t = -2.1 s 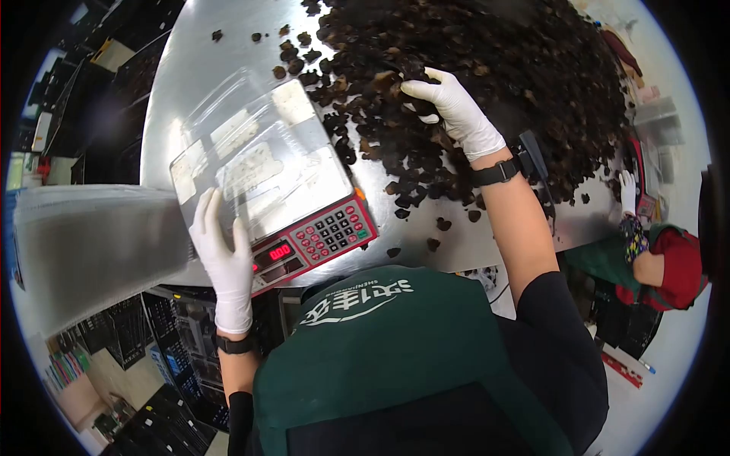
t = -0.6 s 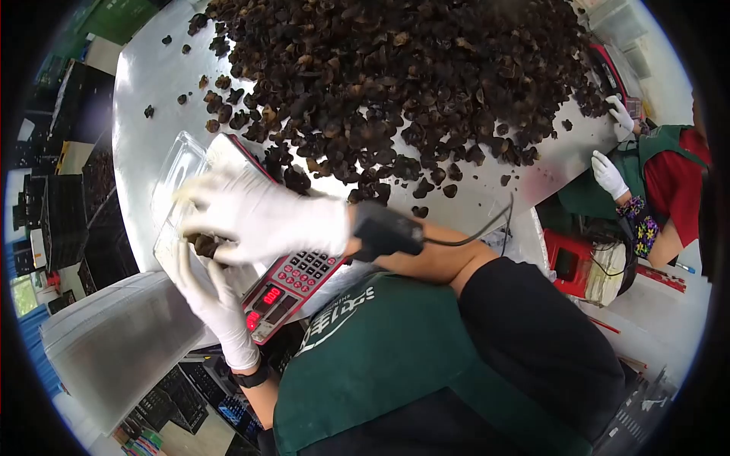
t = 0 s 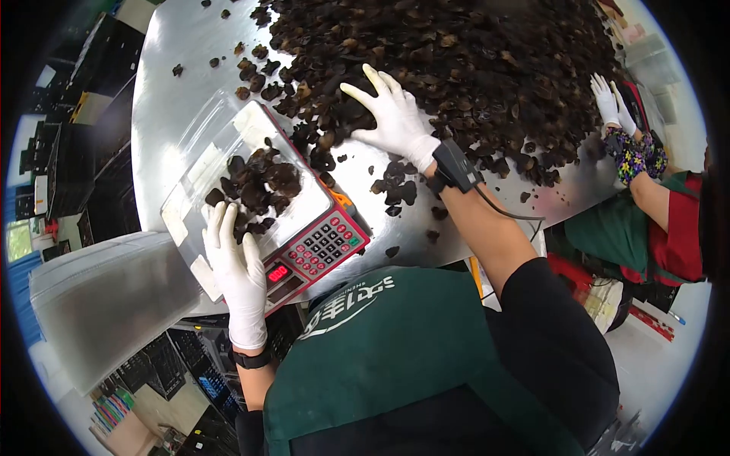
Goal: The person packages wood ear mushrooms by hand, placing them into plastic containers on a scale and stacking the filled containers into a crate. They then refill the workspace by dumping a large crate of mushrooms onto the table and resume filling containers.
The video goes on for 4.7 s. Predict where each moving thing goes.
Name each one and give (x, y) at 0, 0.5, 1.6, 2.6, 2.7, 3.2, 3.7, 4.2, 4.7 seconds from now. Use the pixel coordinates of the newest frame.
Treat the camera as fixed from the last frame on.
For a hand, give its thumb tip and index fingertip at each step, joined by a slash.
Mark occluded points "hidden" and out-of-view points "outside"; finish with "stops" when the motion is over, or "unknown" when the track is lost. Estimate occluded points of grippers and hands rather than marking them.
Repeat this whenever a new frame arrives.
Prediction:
handful of wood ear mushrooms: hidden (376, 83) (230, 209) hidden hidden hidden hidden hidden hidden
small bunch of wood ear mushrooms: hidden hidden hidden hidden hidden hidden (366, 127) (379, 111) (299, 121)
left hand: (244, 238)/(233, 206) (239, 252)/(217, 222) (245, 244)/(199, 211) (164, 247)/(143, 226) (164, 249)/(146, 231) (180, 184)/(164, 172) (187, 182)/(171, 167) (184, 186)/(165, 172) (174, 188)/(153, 172)
right hand: (358, 131)/(346, 85) (372, 86)/(369, 80) (245, 185)/(211, 200) (303, 138)/(301, 128) (388, 149)/(391, 141) (466, 169)/(470, 159) (371, 142)/(365, 112) (378, 116)/(367, 100) (289, 107)/(273, 107)

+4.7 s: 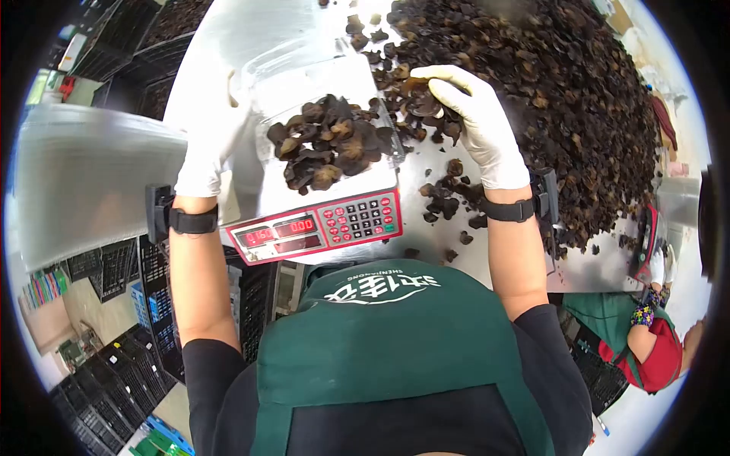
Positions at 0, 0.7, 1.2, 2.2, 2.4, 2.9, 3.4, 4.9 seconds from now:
clear plastic clamshell container: (322, 125) (322, 125) (322, 125) (322, 125) (322, 125) (322, 125) (320, 108) (320, 169)
small bunch of wood ear mushrooms: (431, 100) (294, 130) (295, 128) hidden hidden hidden hidden hidden
left hand: (242, 91)/(228, 64) (273, 120)/(265, 94) (275, 132)/(272, 115) (244, 137)/(245, 117) (266, 137)/(268, 115) (245, 109)/(246, 94) (252, 83)/(237, 63) (256, 283)/(219, 238)
right hand: (432, 84)/(413, 74) (300, 102)/(288, 91) (304, 105)/(292, 97) (523, 271)/(525, 250) (415, 260)/(400, 245) (380, 267)/(377, 261) (454, 204)/(443, 174) (364, 193)/(354, 177)

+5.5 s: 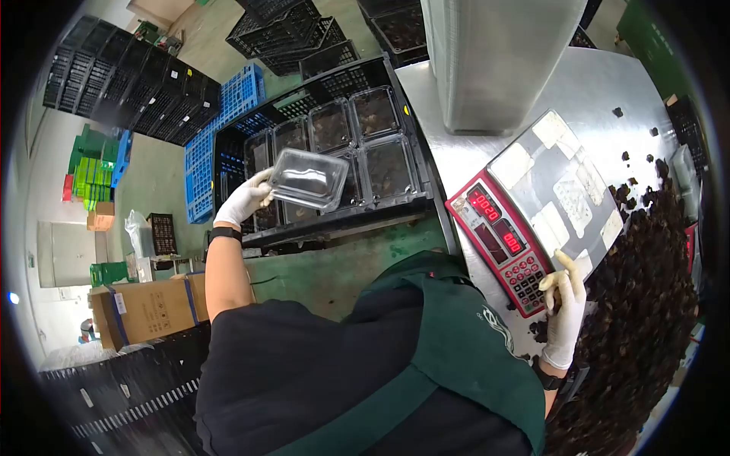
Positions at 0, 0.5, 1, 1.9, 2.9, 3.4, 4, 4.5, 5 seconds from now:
clear plastic clamshell container: (308, 179) (290, 200) hidden hidden hidden hidden hidden hidden hidden
clear plastic clamshell container: hidden hidden hidden (663, 100) (594, 227) (596, 228) (592, 234) (591, 230) (593, 237)
handful of wood ear mushrooms: hidden hidden hidden hidden (604, 336) (597, 252) (593, 258) stops
small bunch of wood ear mushrooms: hidden hidden hidden hidden hidden hidden (554, 329) (552, 323) (601, 293)
left hand: (271, 186)/(274, 168) (297, 183)/(296, 178) (355, 37)/(356, 18) (630, 127)/(636, 117) (558, 242)/(575, 234) (560, 240)/(593, 222) (560, 242)/(590, 232) (558, 239)/(585, 231) (559, 241)/(593, 228)
right hand: (564, 269)/(557, 253) (572, 307)/(567, 292) (564, 340)/(568, 324) (562, 353)/(584, 349) (617, 329)/(612, 322) (598, 280)/(614, 272) (583, 329)/(586, 329) (547, 325)/(563, 324) (600, 309)/(608, 300)

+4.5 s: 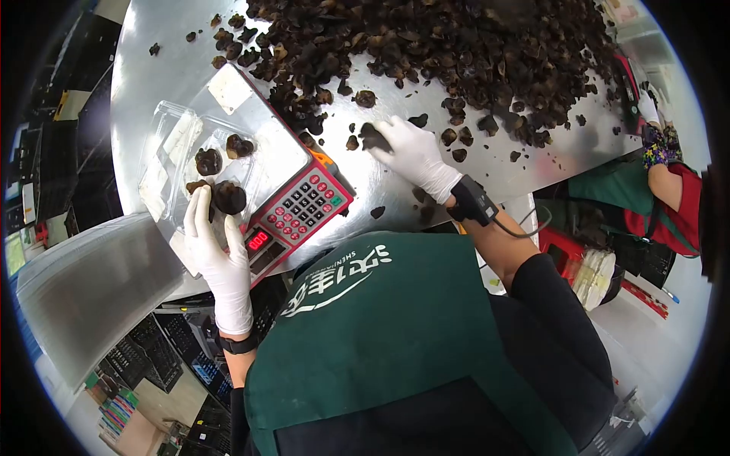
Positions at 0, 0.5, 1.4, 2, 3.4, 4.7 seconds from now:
small bunch of wood ear mushrooms: (374, 137) (287, 118) (231, 169) (231, 169) hidden hidden
handful of wood ear mushrooms: hidden hidden hidden hidden (306, 62) (225, 171)
left hand: (225, 217)/(203, 188) (225, 218)/(191, 188) (221, 216)/(189, 184) (221, 217)/(196, 183) (218, 218)/(178, 187) (186, 270)/(149, 263)
right hand: (373, 151)/(373, 123) (296, 131)/(283, 116) (429, 203)/(424, 194) (444, 108)/(448, 101) (299, 63)/(295, 53) (241, 92)/(218, 49)

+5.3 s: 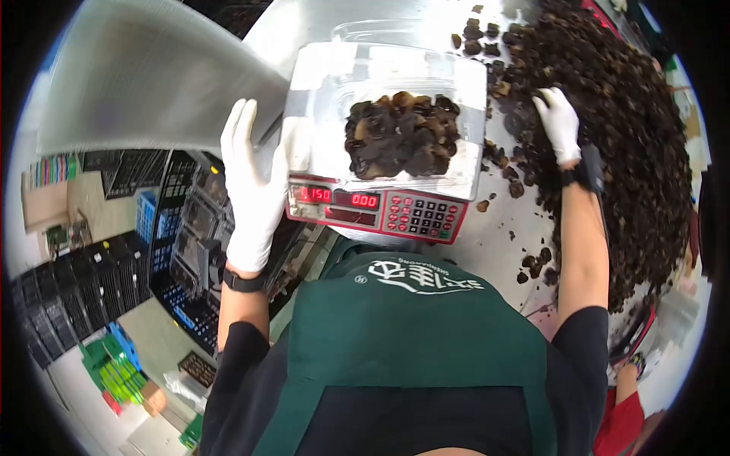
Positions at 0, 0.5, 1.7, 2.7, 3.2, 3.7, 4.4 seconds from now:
clear plastic clamshell container: (399, 116) (399, 116) (399, 116) (399, 116) (405, 119) (398, 125) (405, 131)
small bunch of wood ear mushrooms: (541, 98) (528, 106) (410, 147) (410, 147) hidden hidden hidden
few dark wood ear mushroom pieces: hidden hidden (511, 120) (520, 117) (514, 169) (479, 143) (486, 181)
left hand: (277, 146)/(253, 103) (316, 134)/(304, 86) (282, 92)/(269, 56) (335, 52)/(316, 27) (331, 42)/(329, 10) (310, 99)/(327, 67) (348, 178)/(333, 124)
right hand: (536, 97)/(540, 90) (529, 111)/(528, 100) (515, 121)/(515, 111) (513, 133)/(508, 105) (494, 165)/(491, 156) (458, 142)/(465, 134) (473, 171)/(465, 153)

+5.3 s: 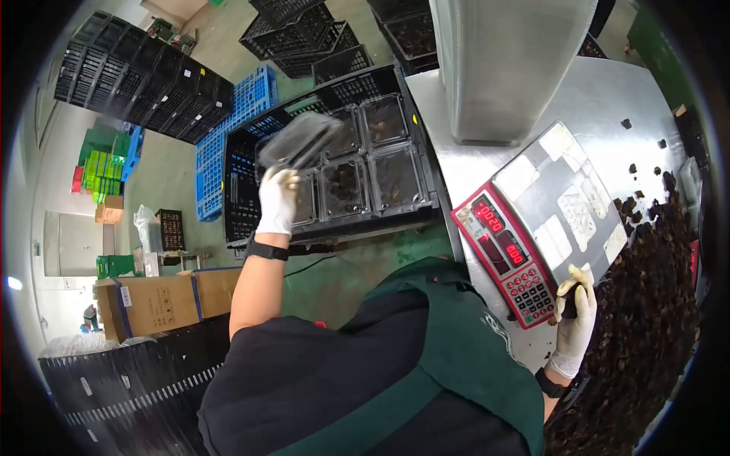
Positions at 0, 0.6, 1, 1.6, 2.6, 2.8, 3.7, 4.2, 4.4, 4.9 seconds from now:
clear plastic clamshell container: hidden hidden hidden (650, 111) (601, 240) (603, 237) (594, 241) stops
few dark wood ear mushroom pieces: (569, 301) (580, 303) (588, 329) (600, 335) hidden hidden hidden hidden hidden hidden
handful of wood ear mushrooms: hidden hidden hidden hidden (617, 280) (623, 290) (610, 238) (582, 252) stops
left hand: (286, 172)/(279, 164) (323, 46)/(320, 12) outside (608, 124)/(628, 118) (563, 279)/(584, 272) (566, 259)/(590, 247) (612, 261)/(617, 224) (592, 244)/(609, 210) (582, 238)/(613, 206) (586, 269)/(621, 251)
right hand: (581, 286)/(572, 269) (600, 291)/(583, 267) (612, 328)/(602, 297) (613, 329)/(609, 310) (626, 279)/(626, 279) (637, 283)/(632, 282) (637, 236)/(626, 218) (626, 248)/(613, 238) (623, 260)/(619, 247) (605, 282)/(619, 267)

